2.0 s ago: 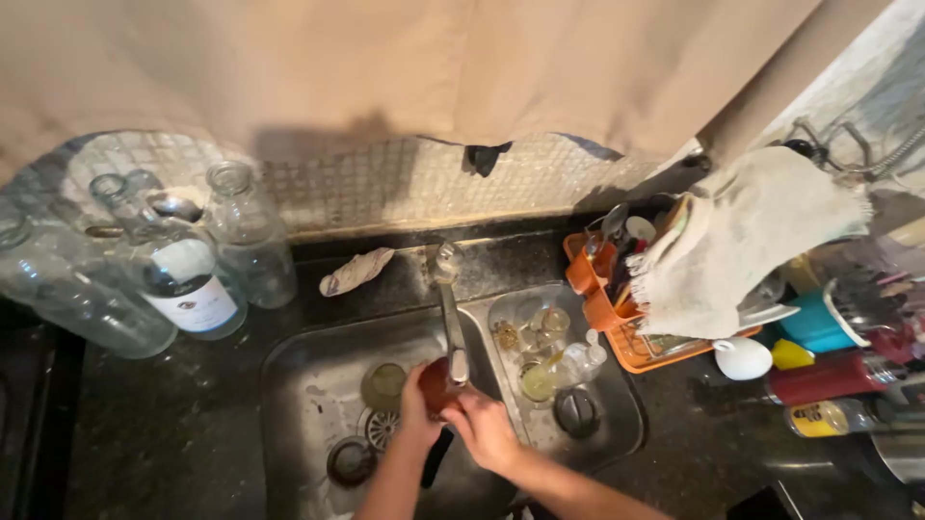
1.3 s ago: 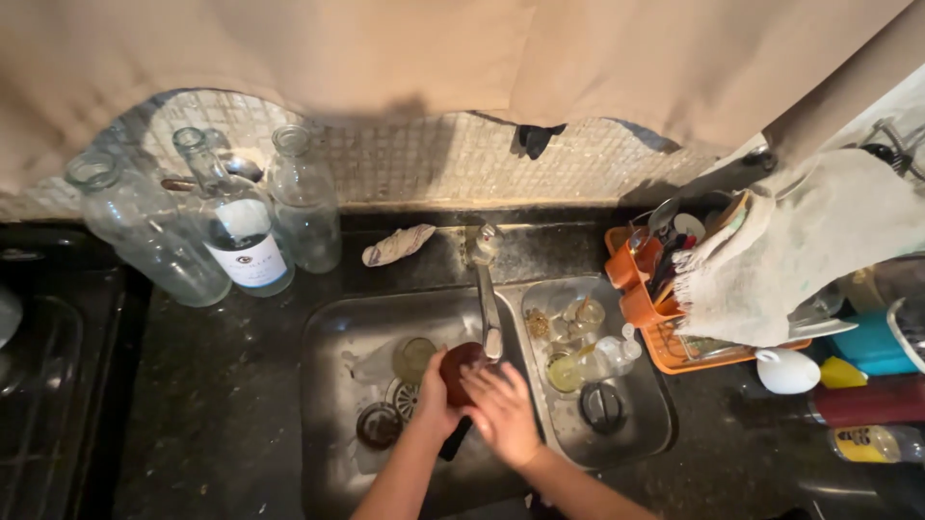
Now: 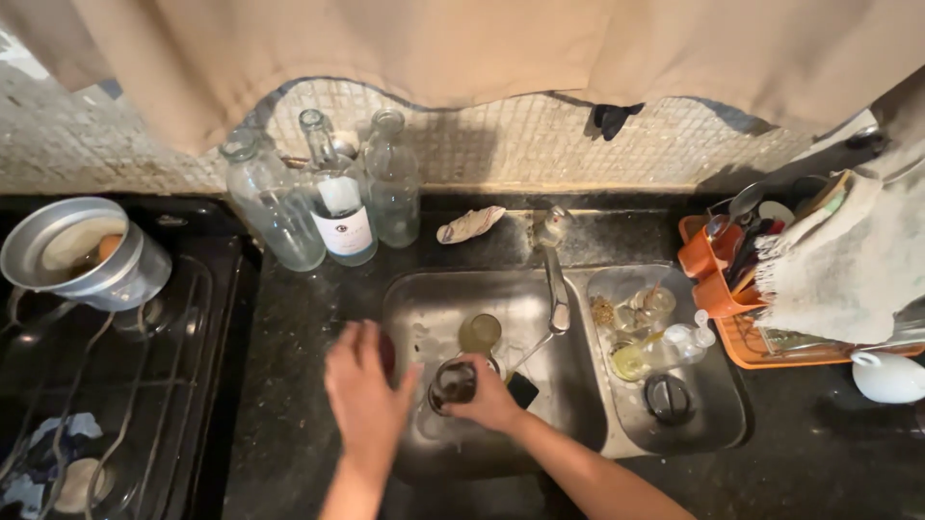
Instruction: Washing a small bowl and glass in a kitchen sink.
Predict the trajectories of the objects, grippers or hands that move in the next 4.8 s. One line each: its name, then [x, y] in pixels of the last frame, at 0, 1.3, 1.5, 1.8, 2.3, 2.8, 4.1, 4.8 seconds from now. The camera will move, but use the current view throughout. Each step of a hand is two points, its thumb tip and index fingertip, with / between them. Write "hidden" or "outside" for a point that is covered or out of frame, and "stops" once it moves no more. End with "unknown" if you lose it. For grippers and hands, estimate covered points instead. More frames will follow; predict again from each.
small brown cup: [457, 383] [532, 336] [521, 335] [495, 343] [508, 337] [518, 346] [524, 339] [535, 345]
yellow and green sponge: [520, 390] [520, 390] [520, 390] [501, 396] [514, 360] [528, 318] [538, 367] [539, 384]
left hand: [414, 372]/[371, 324] [512, 326]/[528, 323] [505, 331]/[519, 329] [487, 339]/[495, 340] [489, 330]/[521, 346] [505, 334]/[520, 331] [517, 352]/[521, 321] [543, 360]/[528, 321]
right hand: [449, 412]/[458, 362] [565, 320]/[541, 328] [542, 320]/[531, 315] [482, 400]/[528, 369] [503, 353]/[506, 320] [533, 325]/[529, 326] [529, 353]/[525, 352] [537, 324]/[521, 331]

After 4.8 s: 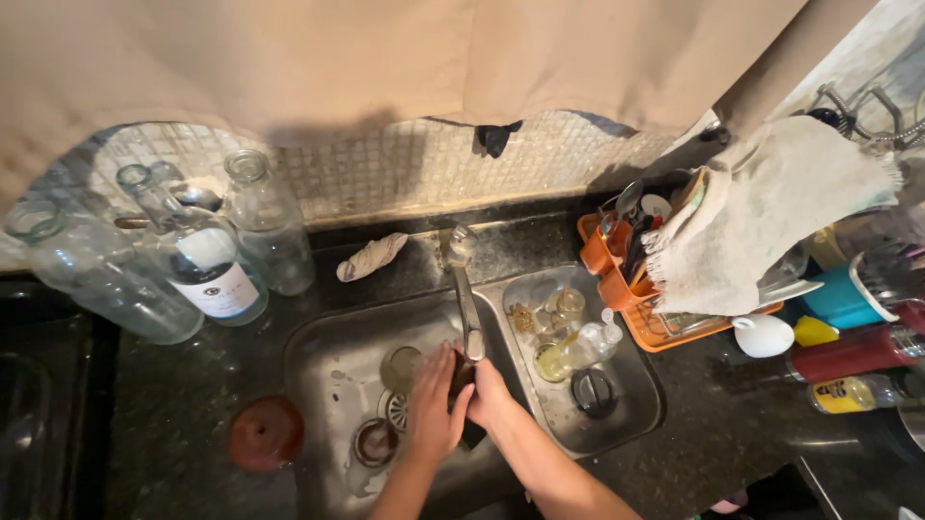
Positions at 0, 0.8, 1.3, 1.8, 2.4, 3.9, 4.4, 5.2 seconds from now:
small brown cup: [461, 376] [437, 368] [452, 370] [481, 399] [411, 464] hidden hidden hidden
small brown cup: [376, 442] [376, 442] [376, 442] [376, 442] [376, 442] [458, 375] [428, 372] [408, 388]
yellow and green sponge: [470, 419] hidden hidden hidden hidden [471, 433] [450, 420] [440, 404]
left hand: [472, 389]/[451, 350] [421, 349]/[446, 346] [441, 359]/[455, 352] [466, 373]/[469, 363] [422, 495]/[395, 441] [449, 342]/[458, 348] [404, 350]/[421, 353] [387, 357]/[409, 365]
right hand: [463, 347]/[448, 357] [431, 419]/[424, 386] [453, 403]/[451, 387] [496, 392]/[471, 408] [434, 409]/[425, 412] [469, 349]/[448, 391] [436, 412]/[460, 374] [445, 407]/[452, 401]

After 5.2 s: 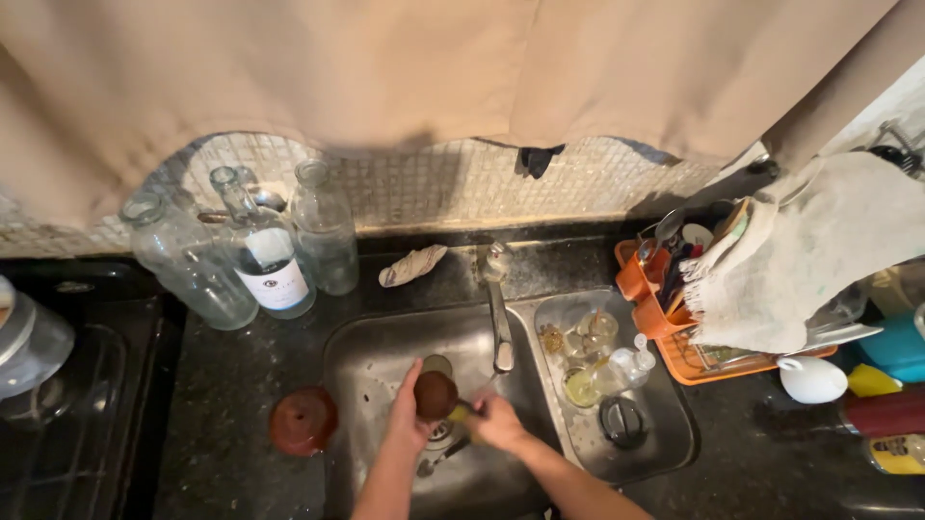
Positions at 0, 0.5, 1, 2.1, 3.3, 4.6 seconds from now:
small brown cup: [434, 394] [475, 383] [464, 384] [470, 394] [479, 391] [479, 387]
yellow and green sponge: [462, 415] hidden hidden hidden [505, 414] [491, 445]
left hand: [415, 364]/[435, 374] [465, 364]/[476, 375] [453, 361]/[463, 368] [453, 364]/[474, 370] [474, 379]/[478, 368] [471, 361]/[488, 365]
right hand: [467, 418]/[475, 412] [483, 360]/[486, 373] [463, 401]/[457, 373] [473, 361]/[465, 363] [509, 396]/[496, 398] [481, 422]/[477, 401]

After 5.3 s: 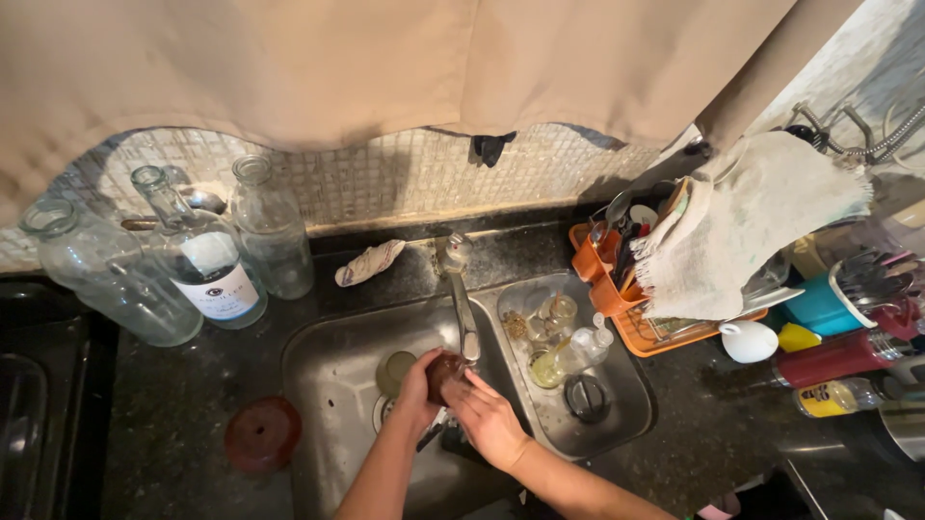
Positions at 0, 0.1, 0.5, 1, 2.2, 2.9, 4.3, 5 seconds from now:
left hand: [436, 351]/[452, 354] [439, 351]/[453, 353] [437, 352]/[451, 355] [460, 364]/[437, 387] [451, 372]/[441, 348] [452, 376]/[445, 349] [452, 376]/[440, 355] [464, 354]/[457, 350]
right hand: [453, 411]/[444, 391] [454, 412]/[442, 389] [449, 410]/[445, 395] [477, 348]/[464, 357] [447, 339]/[432, 346] [452, 336]/[439, 344] [442, 340]/[436, 349] [472, 343]/[463, 353]

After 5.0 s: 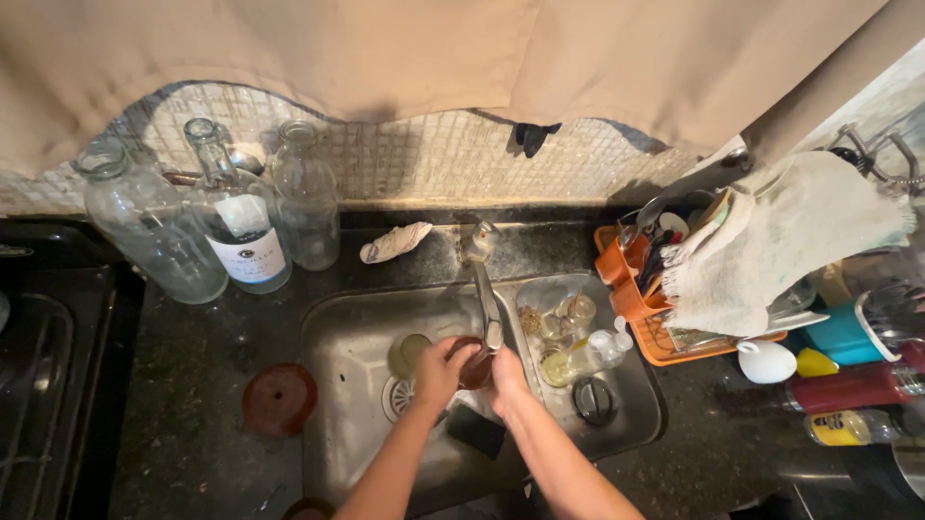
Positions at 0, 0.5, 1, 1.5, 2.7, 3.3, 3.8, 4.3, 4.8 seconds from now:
small brown cup: [471, 363] [466, 363] [472, 422] [387, 411] [289, 334] stops
small drinking glass: [408, 354] [408, 354] [408, 354] [408, 354] [426, 355] [428, 357] [493, 313] [385, 365] [367, 377]
left hand: [481, 347]/[475, 343] [443, 347]/[455, 339] [445, 439]/[430, 412] [434, 487]/[422, 489] [453, 499]/[442, 483] [443, 497]/[437, 481] [454, 491]/[450, 479] [454, 513]/[453, 497] [433, 487]/[426, 477]
right hand: [489, 337]/[478, 346] [491, 359]/[482, 341] [469, 443]/[475, 403] [385, 441]/[388, 382] [416, 386]/[434, 326] [440, 374]/[441, 329] [490, 304]/[491, 312] [374, 391]/[391, 343] [463, 416]/[463, 383]

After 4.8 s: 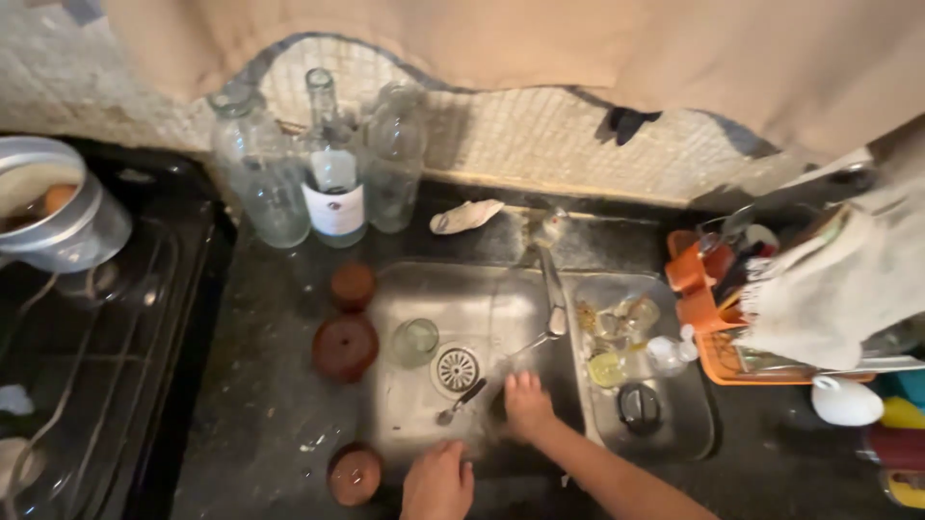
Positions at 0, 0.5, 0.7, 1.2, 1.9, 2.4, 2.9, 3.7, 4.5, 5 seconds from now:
yellow and green sponge: [509, 410] [510, 378] [507, 353] [521, 396] [514, 438] [509, 433] [497, 416] [509, 389] [517, 360] [503, 350]
clear dish soap bottle: [640, 360] [640, 360] [640, 360] [672, 365] [644, 383] [659, 372] [662, 364] [646, 376] stops
left hand: [466, 467]/[461, 456] [509, 369]/[524, 373] [514, 358]/[513, 354] [507, 357]/[528, 384] [502, 382]/[542, 411] [497, 383]/[533, 409] [485, 374]/[508, 395] [472, 375]/[464, 368] [551, 274]/[538, 256] [442, 371]/[393, 340]
right hand: [503, 408]/[507, 375] [546, 388]/[541, 390] [653, 408]/[607, 379] [658, 377]/[647, 358] [573, 437]/[615, 378] [657, 376]/[637, 361] [673, 358]/[652, 345] [504, 383]/[493, 374] [502, 340]/[505, 346] [494, 331]/[496, 345]

